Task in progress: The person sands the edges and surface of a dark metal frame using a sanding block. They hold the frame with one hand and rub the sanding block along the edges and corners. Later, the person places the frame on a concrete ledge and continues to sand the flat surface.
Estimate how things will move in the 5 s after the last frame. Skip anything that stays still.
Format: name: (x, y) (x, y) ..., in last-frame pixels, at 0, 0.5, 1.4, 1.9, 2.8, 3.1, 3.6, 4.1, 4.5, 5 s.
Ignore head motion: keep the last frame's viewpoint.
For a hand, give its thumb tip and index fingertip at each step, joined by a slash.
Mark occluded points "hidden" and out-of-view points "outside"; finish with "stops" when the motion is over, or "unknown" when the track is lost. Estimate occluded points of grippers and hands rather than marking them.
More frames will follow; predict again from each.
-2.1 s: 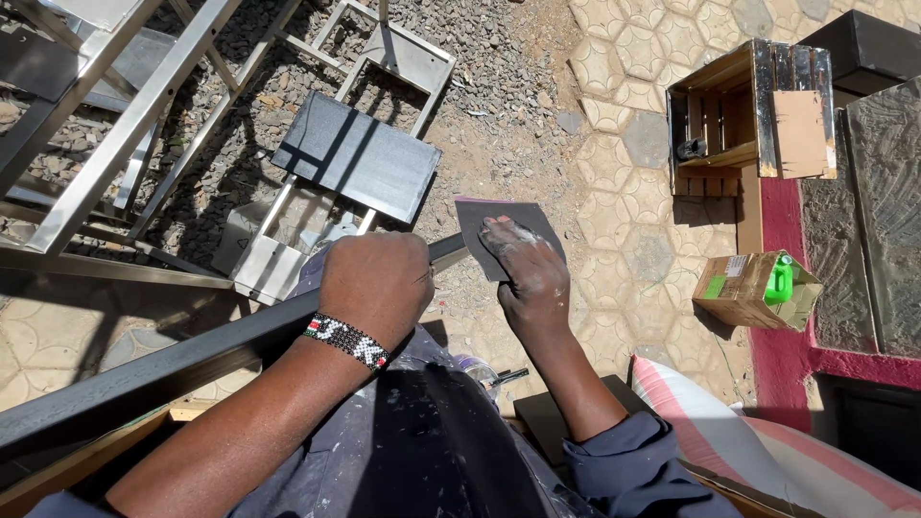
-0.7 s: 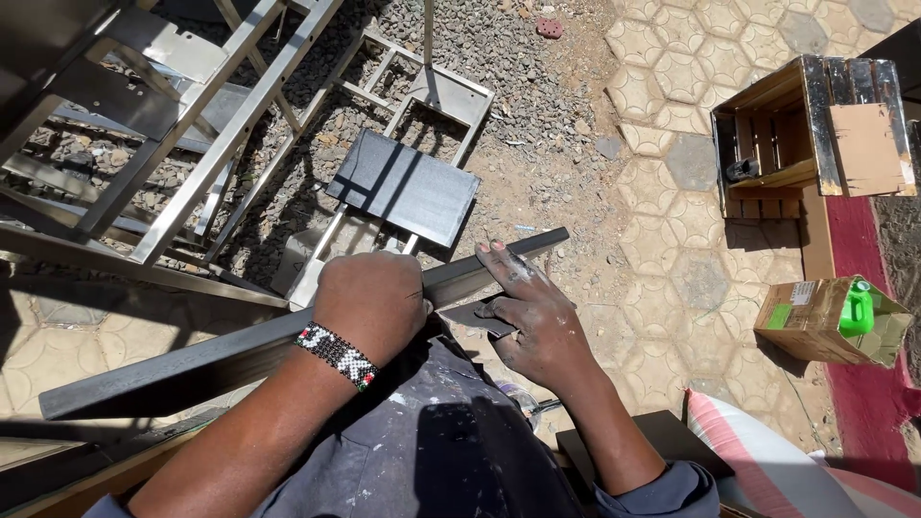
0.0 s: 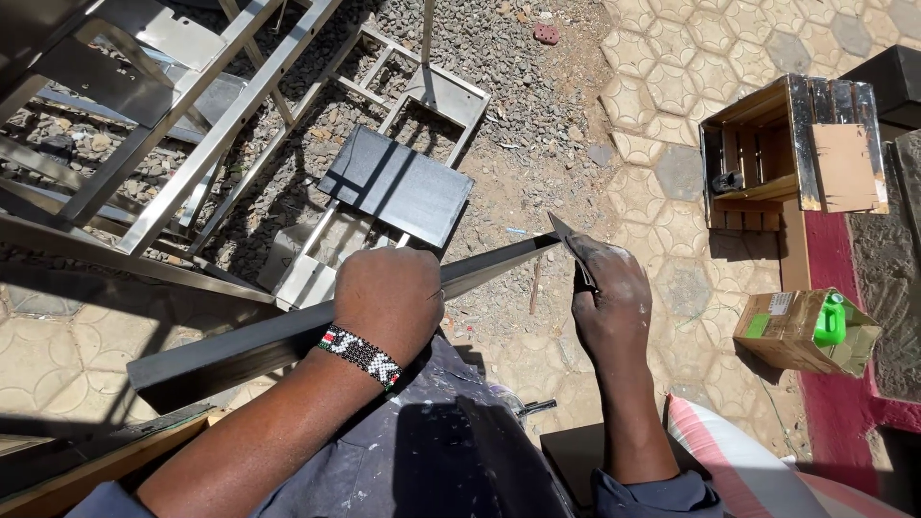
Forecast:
dark rectangular panel with two round holes: (319, 325) (333, 325) (296, 315) (339, 274) (302, 282) (365, 275) (278, 275) (363, 299) (349, 307) (348, 310)
folded sandpaper sheet: (571, 248) (502, 276) (449, 329) (469, 274) (435, 270) (421, 273) (420, 286) (488, 278) (468, 310) (451, 286)
left hand: (417, 272)/(414, 289) (429, 265)/(428, 287) (419, 267)/(404, 272) (455, 257)/(459, 214) (412, 289)/(403, 233) (337, 279)/(285, 220) (388, 247)/(392, 214) (411, 249)/(361, 229) (420, 238)/(368, 231) (411, 247)/(364, 233)
right hand: (583, 275)/(570, 241) (538, 293)/(518, 255) (452, 343)/(439, 329) (457, 276)/(452, 266) (436, 277)/(438, 263) (435, 276)/(438, 264) (423, 290)/(420, 275) (502, 281)/(491, 274) (484, 306)/(471, 298) (471, 285)/(452, 278)

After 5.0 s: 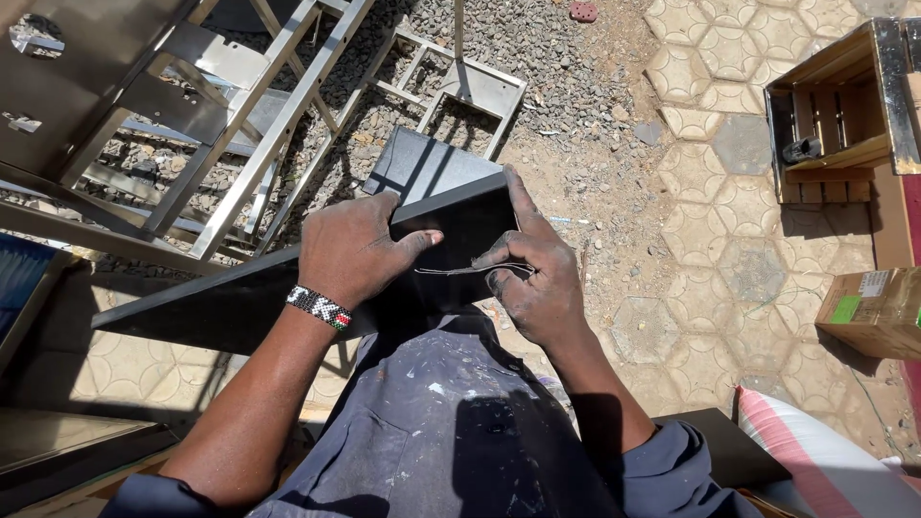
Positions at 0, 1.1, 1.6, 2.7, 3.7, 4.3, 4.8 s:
dark rectangular panel with two round holes: (377, 299) (409, 288) (441, 133) (422, 172) (174, 274) (205, 509) outside
folded sandpaper sheet: (475, 272) (508, 253) (563, 162) (504, 187) (400, 185) (312, 195) outside
left hand: (435, 237)/(391, 226) (478, 212)/(418, 217) (389, 82)/(343, 116) (501, 59)/(413, 49) outside outside outside
right hand: (496, 270)/(475, 264) (513, 242)/(510, 248) (582, 155)/(579, 149) (523, 185)/(521, 185) (427, 149)/(448, 148) (261, 140)/(179, 175) outside

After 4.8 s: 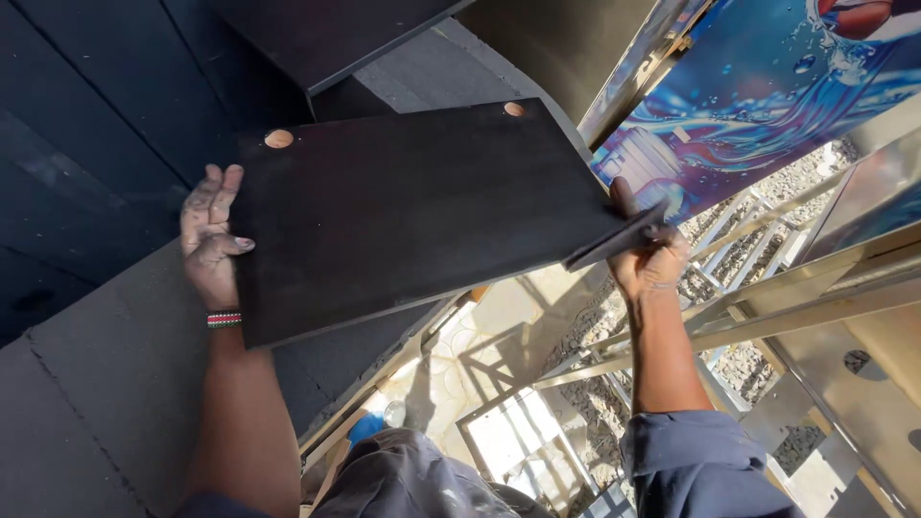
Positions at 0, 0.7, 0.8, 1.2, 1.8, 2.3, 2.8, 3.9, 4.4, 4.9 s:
dark rectangular panel with two round holes: (414, 209) (414, 179) (414, 181) (409, 167) (400, 162) (405, 170) (408, 176) (407, 167) (399, 170) (409, 176)
folded sandpaper sheet: (616, 237) (508, 151) (514, 174) (516, 160) (415, 241) (449, 205) (468, 205) (562, 156) (553, 158) (369, 275)
left hand: (243, 247)/(211, 186) (347, 207)/(353, 198) (354, 185)/(356, 178) (363, 158)/(360, 150) (355, 146)/(364, 149) (374, 157)/(372, 157) (376, 164)/(373, 164) (364, 156)/(377, 160) (308, 136)/(350, 148) (273, 125)/(333, 124)
right hand: (650, 236)/(642, 222) (504, 175)/(507, 150) (479, 203)/(484, 171) (460, 189)/(495, 162) (385, 253)/(386, 219) (410, 222)/(418, 201) (441, 198)/(481, 174) (551, 149)/(548, 139) (522, 167)/(530, 146) (325, 281)/(332, 235)

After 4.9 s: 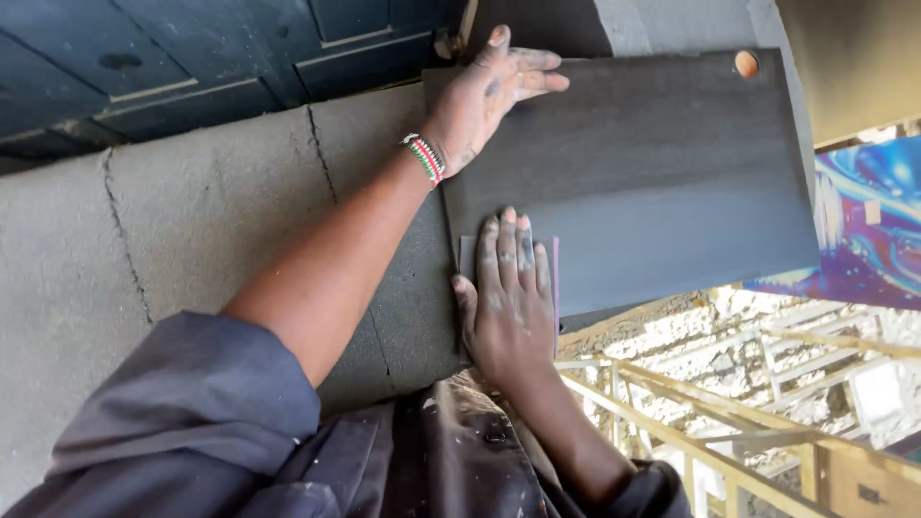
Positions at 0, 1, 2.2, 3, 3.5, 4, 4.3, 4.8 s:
dark rectangular panel with two round holes: (619, 180) (589, 191) (632, 183) (638, 164) (600, 181) (590, 180) (580, 184) (584, 186)
folded sandpaper sheet: (509, 281) (624, 225) (785, 225) (791, 195) (705, 186) (730, 173) (644, 194) (714, 211)
left hand: (492, 28)/(558, 54) (520, 70)/(558, 94) (573, 103)/(570, 124) (587, 302)/(587, 222) (591, 117)/(569, 64) (588, 94)/(569, 59) (592, 86)/(573, 59) (591, 84)/(573, 59)
right hand: (457, 263)/(489, 207) (582, 236)/(594, 194) (717, 197)/(755, 188) (775, 176)/(808, 160) (661, 185)/(680, 153) (674, 164)/(707, 135) (608, 194)/(643, 161) (670, 238)/(693, 208)

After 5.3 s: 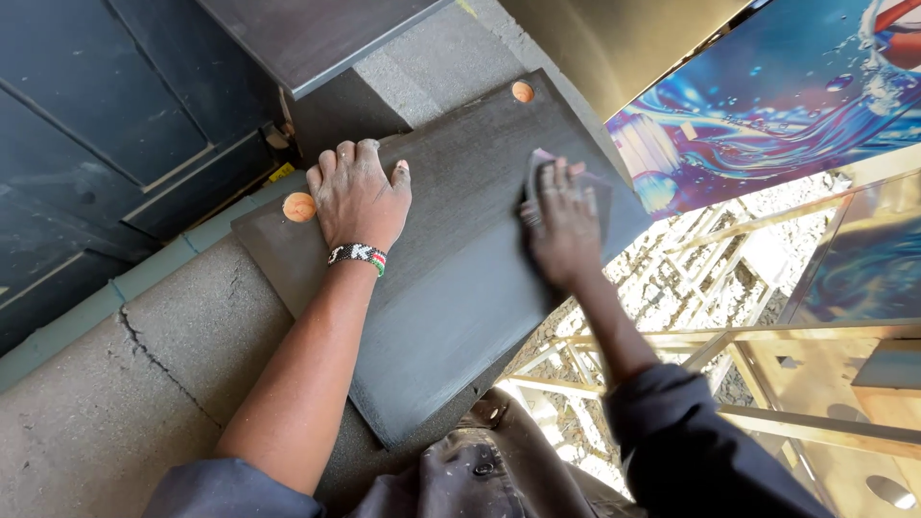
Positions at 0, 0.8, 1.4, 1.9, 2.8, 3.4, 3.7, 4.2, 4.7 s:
dark rectangular panel with two round holes: (439, 245) (433, 241) (444, 251) (441, 256) (439, 259) (430, 246) (421, 247) (423, 255) (425, 256)
folded sandpaper sheet: (567, 199) (481, 251) (562, 172) (451, 231) (456, 199) (529, 124) (515, 124) (535, 118) (481, 185)
left hand: (400, 171)/(373, 154) (408, 150)/(369, 151) (390, 112)/(396, 134) (372, 117)/(393, 129) (367, 119)/(385, 130) (357, 115)/(370, 127) (351, 113)/(365, 125) (350, 110)/(363, 129) (356, 110)/(364, 133)
right hand: (515, 220)/(529, 179) (470, 295)/(474, 260) (513, 184)/(545, 145) (435, 271)/(437, 215) (411, 222)/(430, 154) (477, 122)/(503, 92) (474, 133)/(494, 103) (490, 101)/(534, 76) (439, 162)/(469, 119)

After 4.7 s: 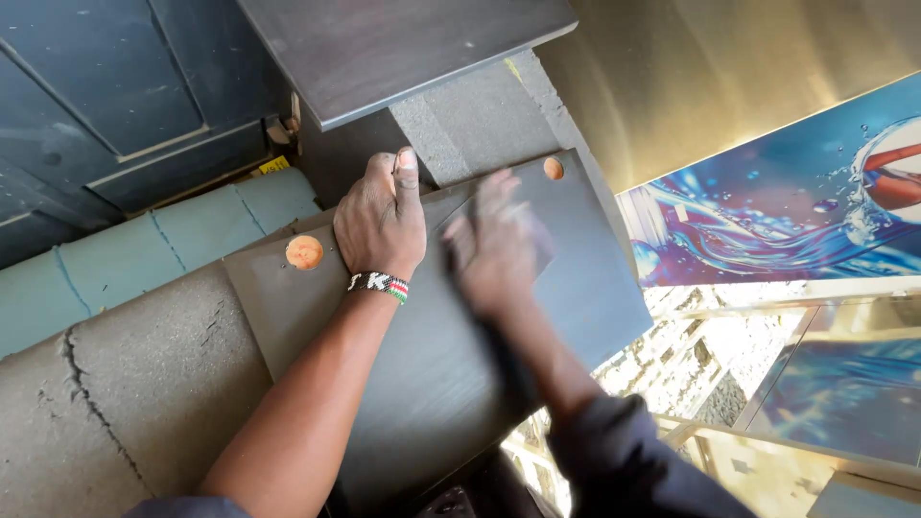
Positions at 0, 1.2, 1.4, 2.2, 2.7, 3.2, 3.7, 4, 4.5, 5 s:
dark rectangular panel with two round holes: (439, 317) (436, 332) (447, 322) (437, 313) (436, 325) (467, 321) (434, 347) (425, 352) (440, 352) (425, 333)
folded sandpaper sheet: (501, 242) (473, 253) (572, 198) (563, 173) (481, 260) (379, 369) (366, 301) (502, 223) (443, 238) (405, 246)
left hand: (403, 155)/(399, 173) (397, 157)/(403, 167) (397, 159)/(405, 166) (439, 196)/(434, 190) (437, 171)/(428, 187) (267, 227)/(276, 212) (170, 214)/(278, 223) (144, 226)/(280, 195) (123, 214)/(265, 173) (142, 209)/(271, 176)
right hand: (465, 211)/(501, 173) (430, 263)/(438, 203) (508, 201)/(519, 163) (527, 162)/(556, 134) (428, 249)/(455, 198) (342, 390)/(360, 316) (332, 299)/(343, 234) (469, 214)/(488, 187) (426, 261)/(432, 241) (373, 229)/(405, 177)

